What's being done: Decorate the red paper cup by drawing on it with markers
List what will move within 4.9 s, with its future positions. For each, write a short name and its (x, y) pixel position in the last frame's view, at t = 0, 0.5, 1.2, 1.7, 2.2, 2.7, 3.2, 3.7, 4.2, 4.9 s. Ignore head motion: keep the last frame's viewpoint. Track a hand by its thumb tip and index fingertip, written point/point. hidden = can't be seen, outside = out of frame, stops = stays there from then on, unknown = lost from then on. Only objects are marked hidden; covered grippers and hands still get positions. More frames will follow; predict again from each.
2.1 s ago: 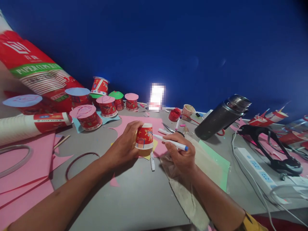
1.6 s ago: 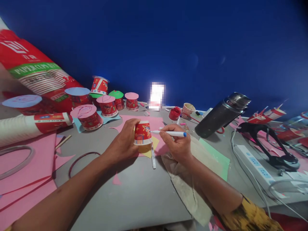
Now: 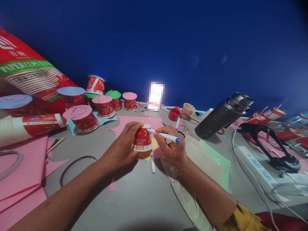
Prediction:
white marker with blue end: (164, 135) (164, 135) (164, 136) (163, 138) (163, 140) (165, 137) (165, 136) (167, 136) (170, 135) (171, 135)
left hand: (138, 147)/(145, 126) (138, 146)/(145, 127) (137, 148)/(146, 127) (138, 148)/(146, 127) (139, 147)/(145, 127) (140, 148)/(146, 127) (143, 149)/(146, 128) (147, 150)/(146, 129) (148, 150)/(146, 129) (150, 152)/(147, 130)
right hand: (156, 134)/(154, 135) (156, 133)/(154, 135) (156, 134)/(154, 137) (156, 136)/(153, 140) (155, 137)/(153, 141) (158, 136)/(155, 138) (158, 134)/(155, 136) (159, 134)/(157, 137) (162, 133)/(160, 136) (163, 132)/(162, 136)

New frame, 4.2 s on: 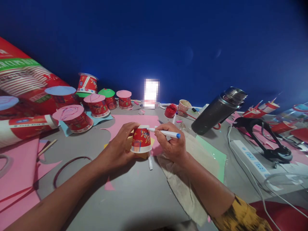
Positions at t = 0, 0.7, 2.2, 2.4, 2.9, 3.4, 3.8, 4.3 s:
white marker with blue end: (164, 132) (166, 132) (159, 140) (160, 140) (165, 137) (166, 135) (166, 134) (162, 139)
right hand: (156, 130)/(155, 134) (157, 130)/(157, 134) (151, 137)/(149, 143) (152, 137)/(150, 143) (157, 134)/(156, 140) (158, 132)/(157, 137) (158, 133)/(157, 138) (155, 136)/(152, 141)

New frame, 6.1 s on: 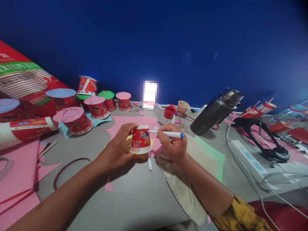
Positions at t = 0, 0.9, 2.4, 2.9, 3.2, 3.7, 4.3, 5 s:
white marker with blue end: (167, 133) (166, 135) (162, 139) (165, 137) (163, 138) (166, 135) (166, 134) (163, 138)
right hand: (160, 131)/(157, 135) (159, 133)/(157, 138) (154, 136)/(153, 141) (157, 134)/(155, 139) (155, 135)/(153, 138) (158, 132)/(157, 137) (158, 132)/(157, 136) (155, 136)/(153, 139)

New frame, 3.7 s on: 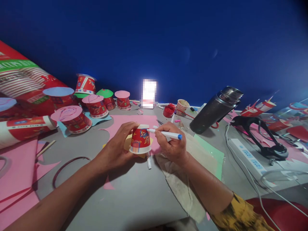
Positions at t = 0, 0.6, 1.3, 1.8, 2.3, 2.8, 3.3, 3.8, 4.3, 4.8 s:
white marker with blue end: (165, 133) (165, 133) (162, 137) (164, 135) (160, 138) (165, 134) (164, 135) (165, 134) (164, 135) (163, 137)
right hand: (157, 131)/(156, 136) (157, 130)/(156, 135) (154, 135)/(152, 138) (156, 133)/(154, 138) (152, 136)/(150, 139) (158, 132)/(156, 136) (156, 133)/(154, 137) (157, 132)/(155, 137) (156, 133)/(155, 138) (155, 135)/(155, 140)

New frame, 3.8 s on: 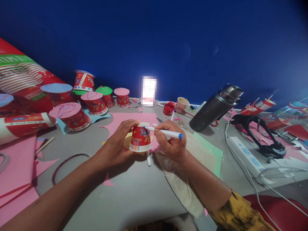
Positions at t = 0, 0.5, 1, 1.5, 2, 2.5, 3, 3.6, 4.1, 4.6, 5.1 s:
red patterned paper cup: (141, 137) (140, 138) (140, 137) (140, 133) (138, 127) (147, 134) (146, 149) (137, 137) stops
white marker with blue end: (164, 132) (164, 133) (162, 134) (168, 128) (160, 129) (167, 123) (158, 129) (166, 138) (160, 147) stops
left hand: (143, 146)/(140, 125) (143, 146)/(140, 125) (143, 146)/(140, 125) (138, 144)/(136, 122) (141, 141)/(131, 120) (132, 136)/(132, 117) (139, 155)/(153, 131) (138, 147)/(138, 124) (142, 149)/(140, 128) stops
right hand: (156, 130)/(154, 134) (156, 130)/(154, 135) (155, 132)/(154, 138) (159, 127)/(156, 126) (154, 129)/(153, 126) (157, 124)/(160, 121) (148, 132)/(150, 128) (159, 136)/(158, 139) (152, 145)/(151, 147) stops

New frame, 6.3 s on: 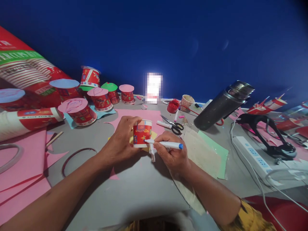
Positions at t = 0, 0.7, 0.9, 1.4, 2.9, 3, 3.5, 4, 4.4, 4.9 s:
white marker with blue end: (164, 144) (165, 141) (166, 142) (168, 140) (169, 143) (169, 143) (171, 140) (170, 142) stops
right hand: (155, 142)/(153, 146) (156, 140)/(154, 143) (157, 140)/(155, 144) (159, 138)/(158, 142) (160, 141)/(158, 147) (160, 140)/(159, 146) (161, 138)/(160, 143) (161, 140)/(160, 146) stops

